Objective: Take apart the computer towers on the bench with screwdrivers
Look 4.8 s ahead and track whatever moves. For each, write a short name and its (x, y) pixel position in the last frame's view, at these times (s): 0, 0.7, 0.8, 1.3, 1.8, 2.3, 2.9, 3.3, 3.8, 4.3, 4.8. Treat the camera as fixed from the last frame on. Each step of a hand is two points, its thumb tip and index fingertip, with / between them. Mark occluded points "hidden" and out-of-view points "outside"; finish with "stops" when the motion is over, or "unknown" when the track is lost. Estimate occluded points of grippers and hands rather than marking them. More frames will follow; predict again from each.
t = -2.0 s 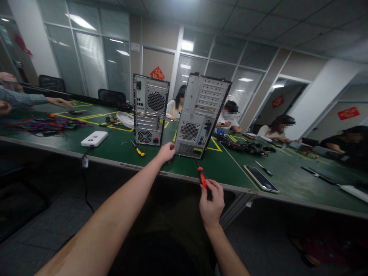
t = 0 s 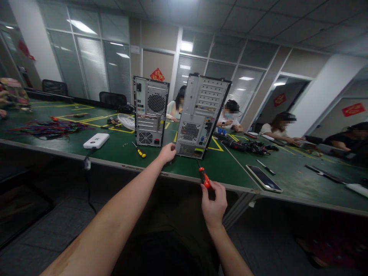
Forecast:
red and black screwdriver: (204, 176) (205, 176) (204, 176) (203, 176) (203, 177) (204, 176) (202, 170) (204, 169) (206, 173) (205, 173) (204, 170)
right hand: (205, 185)/(207, 182) (206, 185)/(206, 180) (206, 186)/(205, 179) (204, 185)/(205, 180) (204, 185)/(204, 179) (204, 182)/(205, 177) (205, 175)/(202, 173) (204, 170)/(207, 172) (206, 178)/(209, 176) (204, 176)/(208, 174) (204, 173)/(207, 173)

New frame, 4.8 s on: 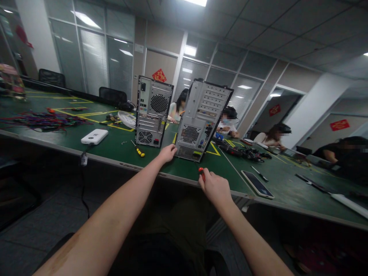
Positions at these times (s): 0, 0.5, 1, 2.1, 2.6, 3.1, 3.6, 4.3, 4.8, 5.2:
red and black screwdriver: (201, 172) (205, 176) (203, 173) (205, 173) (224, 168) (230, 165) stops
large silver computer tower: (201, 121) (201, 121) (201, 121) (201, 121) (201, 121) (201, 121) (201, 124) (200, 124) (213, 128) (221, 129)
left hand: (176, 149)/(176, 151) (176, 149)/(176, 152) (176, 149)/(177, 152) (176, 149)/(177, 151) (176, 150)/(177, 151) (177, 150)/(178, 144) (178, 151)/(178, 142) (179, 147)/(180, 143) (186, 153)/(189, 150) (196, 153)/(197, 149)
right hand: (201, 176)/(204, 176) (202, 177)/(205, 177) (204, 175)/(207, 178) (205, 174)/(206, 179) (224, 170)/(227, 171) (207, 151)/(210, 150) (208, 137)/(208, 136) (210, 138)/(213, 133) (222, 143)/(225, 137) (229, 144)/(232, 138)

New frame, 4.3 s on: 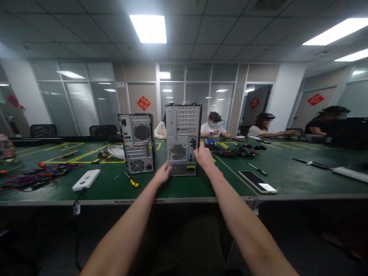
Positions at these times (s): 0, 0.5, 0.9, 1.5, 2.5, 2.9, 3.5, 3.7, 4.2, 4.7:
large silver computer tower: (183, 140) (195, 141) (203, 140) stops
small computer tower with round fan grilles: (137, 144) (137, 144) (137, 144) (137, 144) (138, 141) (145, 143) (161, 146) (165, 146) stops
yellow and black screwdriver: (133, 182) (133, 182) (133, 182) (133, 182) (133, 182) (133, 182) (133, 182) (133, 182) (129, 180) (132, 174)
left hand: (172, 166)/(172, 161) (179, 170)/(182, 166) (188, 167)/(189, 163) (175, 159)/(176, 157) unknown
right hand: (197, 149)/(199, 144) (209, 152)/(210, 145) (216, 151)/(217, 144) (218, 146)/(219, 146) (152, 158)/(153, 153) (159, 159)/(160, 155) (176, 164)/(176, 159) (180, 166)/(181, 162) (132, 189)/(132, 184) (133, 181)/(130, 178)

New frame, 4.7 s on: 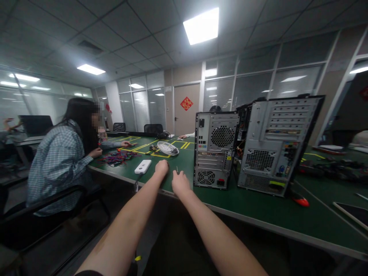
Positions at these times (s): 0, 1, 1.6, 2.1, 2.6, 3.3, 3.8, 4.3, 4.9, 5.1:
yellow and black screwdriver: (177, 172) (213, 220) (226, 218) (229, 225) (224, 224) (223, 220) (213, 204) (212, 202) stops
left hand: (166, 167)/(168, 167) (169, 169)/(166, 166) (189, 170)/(189, 170) (199, 182)/(200, 179) (200, 183)/(200, 180) (201, 182)/(199, 179) (196, 175)/(193, 171) (197, 175)/(194, 170) (198, 175)/(194, 171) (200, 175)/(195, 172)
right hand: (176, 178)/(174, 175) (220, 239)/(215, 223) (227, 242)/(218, 228) (221, 242)/(216, 227) (217, 241)/(210, 227) (214, 231)/(208, 219) (204, 211)/(199, 202) (202, 209)/(198, 200) stops

